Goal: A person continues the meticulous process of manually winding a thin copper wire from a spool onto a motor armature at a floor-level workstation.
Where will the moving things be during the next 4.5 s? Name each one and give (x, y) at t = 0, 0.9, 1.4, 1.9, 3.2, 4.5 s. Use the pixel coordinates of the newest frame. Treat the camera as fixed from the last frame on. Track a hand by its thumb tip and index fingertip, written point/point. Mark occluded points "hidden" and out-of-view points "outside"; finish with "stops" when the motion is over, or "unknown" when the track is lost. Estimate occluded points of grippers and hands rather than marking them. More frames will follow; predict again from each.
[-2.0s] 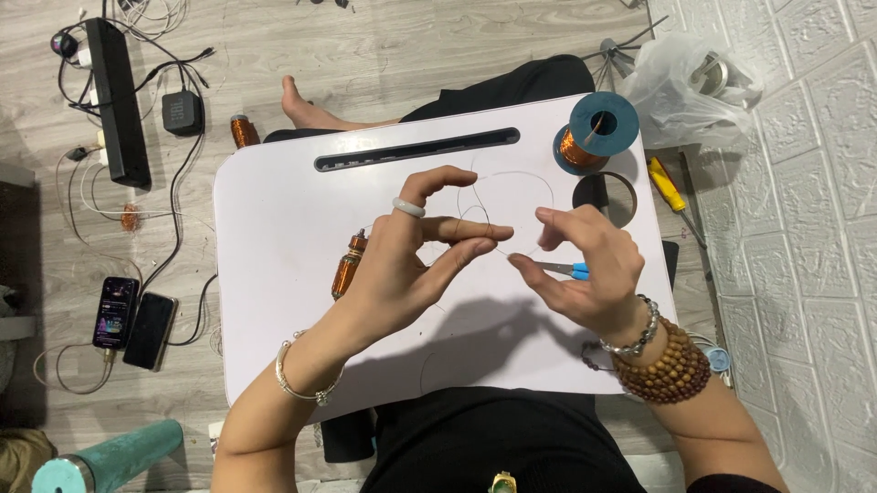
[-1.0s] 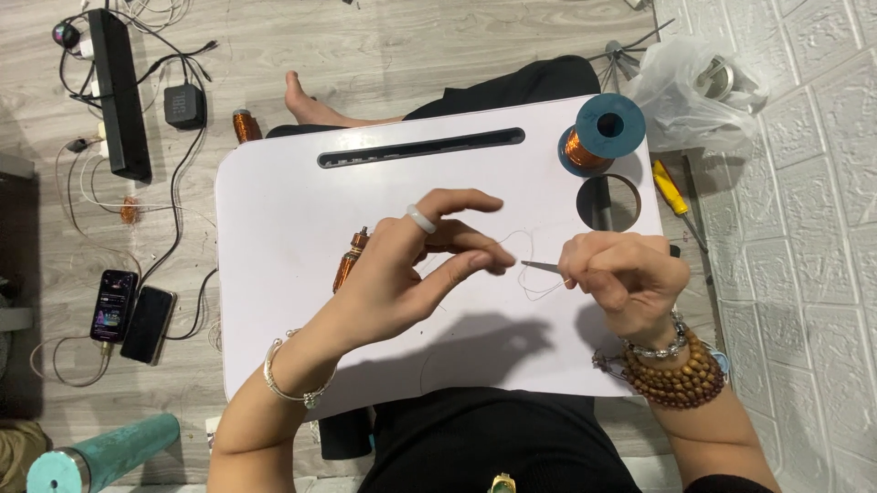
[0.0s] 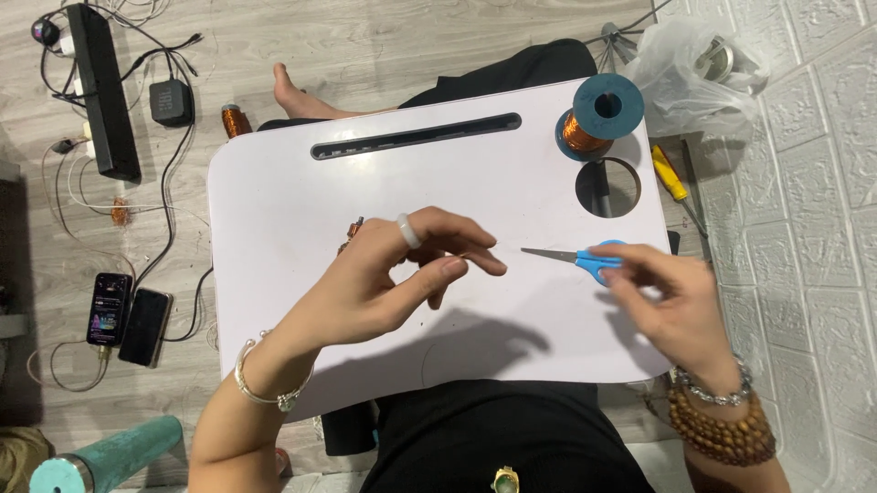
copper-wound motor armature: (348, 242) (348, 242) (345, 256) (281, 261) hidden hidden
thin copper wire strand: (541, 274) (540, 243) (371, 224) (385, 222) (402, 243) (431, 247)
left hand: (460, 260)/(489, 244) (411, 215)/(421, 197) (386, 250)/(356, 233) (358, 248)/(347, 214) (311, 267)/(271, 101) (361, 240)/(333, 128)
right hand: (605, 278)/(592, 251) (616, 247)/(614, 234) (408, 270)/(387, 249) (416, 246)/(397, 223) (429, 214)/(420, 200) (602, 388)/(509, 240)

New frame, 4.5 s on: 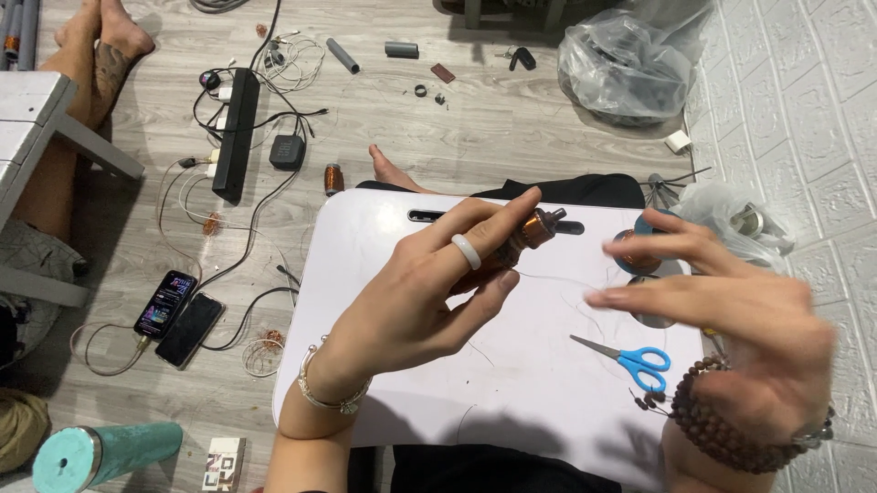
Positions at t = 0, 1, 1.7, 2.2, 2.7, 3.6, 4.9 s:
copper-wound motor armature: (496, 252) (508, 256) (445, 236) (451, 242) (457, 247) (470, 263) (473, 322)
thin copper wire strand: (569, 283) hidden (593, 256) (560, 252) (581, 281) (509, 280) (520, 283)
left hand: (508, 271)/(534, 193) (507, 279)/(529, 209) (452, 248)/(456, 176) (456, 256)/(466, 188) (465, 260)/(481, 190) (486, 281)/(502, 217) (495, 357)/(507, 295)
right hand: (706, 388)/(618, 295) (526, 281)/(533, 259) (616, 245)/(612, 203) (600, 255)/(582, 229) (625, 230)/(620, 218) (519, 281)/(517, 263) (531, 283)/(529, 273)

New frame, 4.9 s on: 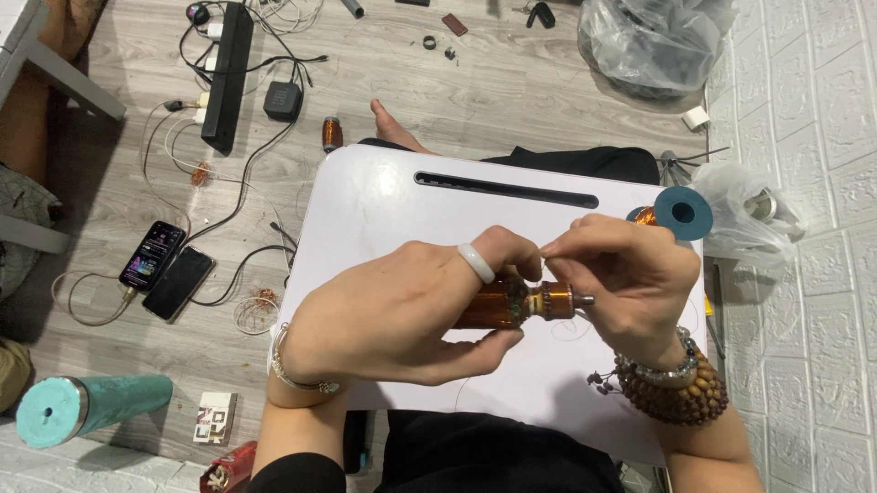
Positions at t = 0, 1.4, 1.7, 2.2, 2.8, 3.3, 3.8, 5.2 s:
copper-wound motor armature: (503, 303) (495, 274) (488, 251) (523, 309) (541, 345) (492, 246) (509, 289) (495, 286)
thin copper wire strand: (540, 259) (542, 314) (528, 267) (561, 328) (553, 285) (536, 305) hidden (554, 335)
left hand: (513, 337)/(532, 272) (505, 305)/(516, 248) (500, 280)/(499, 228) (511, 326)/(513, 294) (522, 361)/(556, 313) (506, 278)/(504, 222) (501, 308)/(495, 282) (508, 310)/(505, 278)
right hand: (552, 259)/(550, 249) (543, 266)/(562, 265) (548, 273)/(542, 266) (558, 280)/(552, 275) (556, 284)/(559, 286) (542, 272)/(548, 274) (548, 270)/(550, 269) (575, 329)/(586, 345)

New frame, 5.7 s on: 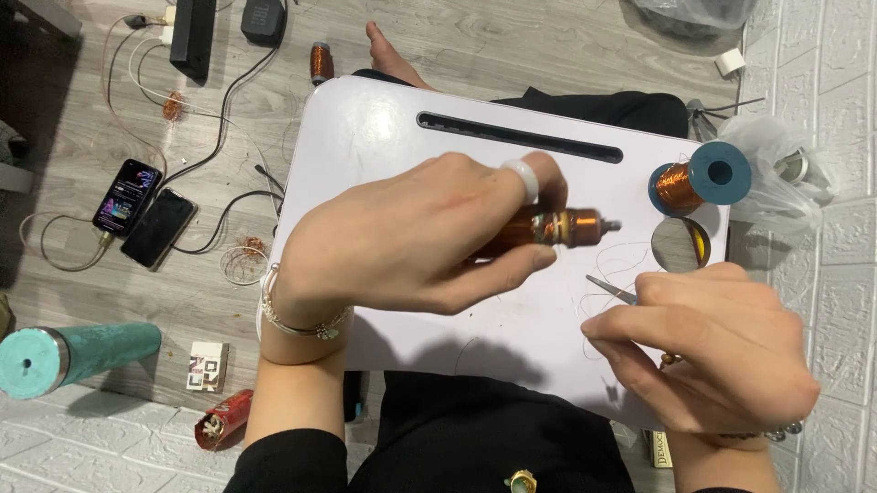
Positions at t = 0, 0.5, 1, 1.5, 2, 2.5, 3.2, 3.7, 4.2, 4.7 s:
copper-wound motor armature: (523, 233) (532, 205) (539, 218) (540, 216) (544, 253) (551, 290) (547, 247) (501, 174) (525, 242) (548, 283)
thin copper wire strand: (581, 308) (585, 296) (598, 284) (597, 224) (591, 208) (576, 219) (574, 275) (551, 205) (640, 223) (574, 237)
left hand: (544, 252)/(530, 218) (555, 220)/(561, 205) (558, 243)/(547, 206) (559, 233)/(513, 225) (559, 278)/(522, 253) (559, 319)/(537, 268) (552, 297)/(580, 246) (536, 223)/(514, 152) (536, 270)/(513, 226) (541, 315)/(537, 261)
right hand: (592, 311)/(599, 328) (603, 321)/(618, 324) (624, 312)/(619, 307) (630, 220)/(623, 218) (617, 194)/(617, 189) (586, 191)/(597, 191) (577, 212)/(563, 195) (577, 225)/(570, 217) (609, 237)/(589, 220) (587, 225)/(587, 225)

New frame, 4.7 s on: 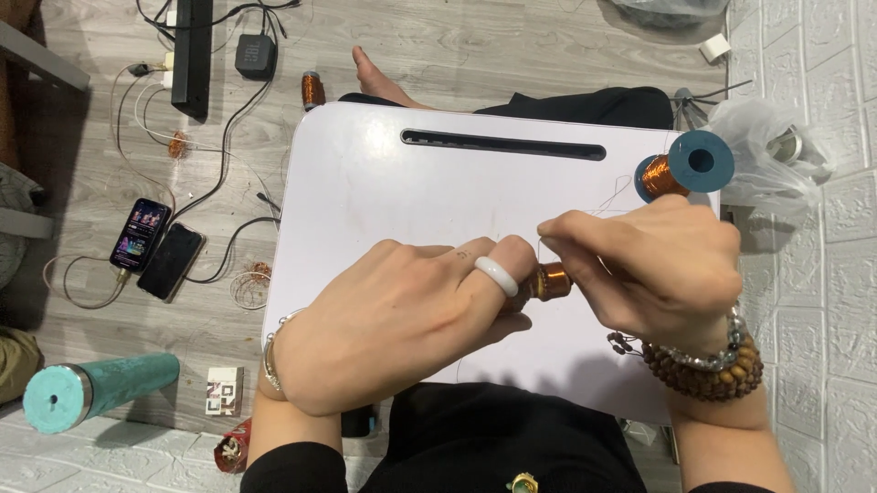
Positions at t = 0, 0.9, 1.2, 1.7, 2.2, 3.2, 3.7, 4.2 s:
copper-wound motor armature: (521, 289) (476, 221) (473, 212) (490, 229) (515, 268) (480, 196) (503, 232) (528, 278)
thin copper wire strand: (540, 242) (541, 265) (571, 204) (580, 195) (572, 191) (577, 192) (589, 187) (528, 225)
left hand: (518, 320)/(508, 268) (511, 255)/(483, 199) (507, 241)/(479, 194) (503, 254)/(472, 221) (516, 277)/(489, 250) (513, 224)/(491, 176) (512, 258)/(491, 218) (514, 295)/(518, 264)
right hand: (550, 229)/(550, 229) (529, 226)/(538, 233) (535, 224)/(528, 214) (546, 223)/(537, 212) (546, 233)/(539, 227) (556, 215)/(542, 209) (584, 214)/(556, 207) (538, 216)/(540, 213)

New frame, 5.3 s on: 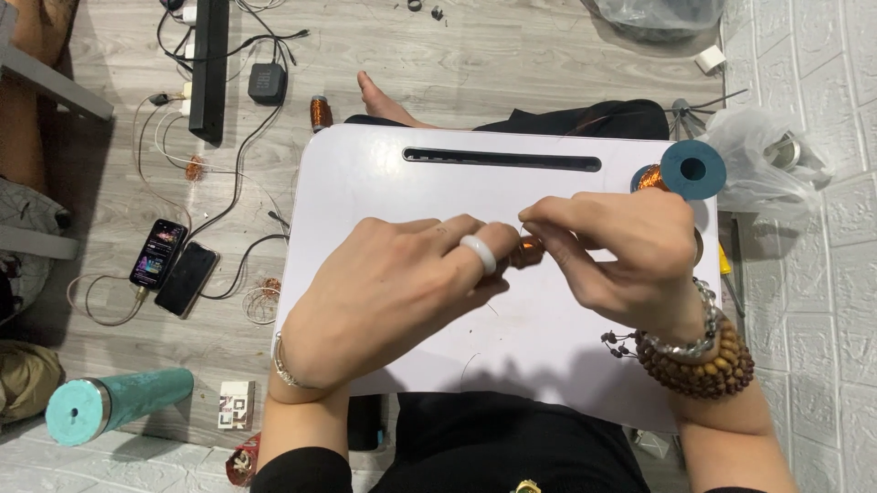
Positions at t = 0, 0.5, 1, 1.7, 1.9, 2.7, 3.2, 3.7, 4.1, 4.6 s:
copper-wound motor armature: (507, 256) (467, 229) (474, 219) (480, 262) (468, 228) (513, 229) (511, 274) (492, 271) (474, 268) (448, 242)
thin copper wire strand: (521, 227) hidden hidden (495, 219) (497, 220) (503, 227) (507, 232) (515, 233) (494, 224) hidden
left hand: (497, 274)/(485, 250) (497, 255)/(474, 205) (481, 235)/(465, 201) (492, 281)/(488, 239) (497, 245)/(477, 199) (456, 240)/(493, 222) (503, 290)/(513, 260) (505, 284)/(508, 237) (502, 282)/(499, 235) (491, 260)/(477, 209)
right hand: (534, 216)/(531, 220) (511, 214)/(501, 223) (528, 201)/(518, 197) (508, 231)/(494, 230) (505, 227)/(496, 225) (549, 206)/(535, 204) (518, 216)/(515, 224) (515, 216)/(516, 231) (505, 207)/(502, 218) (503, 218)/(487, 192)

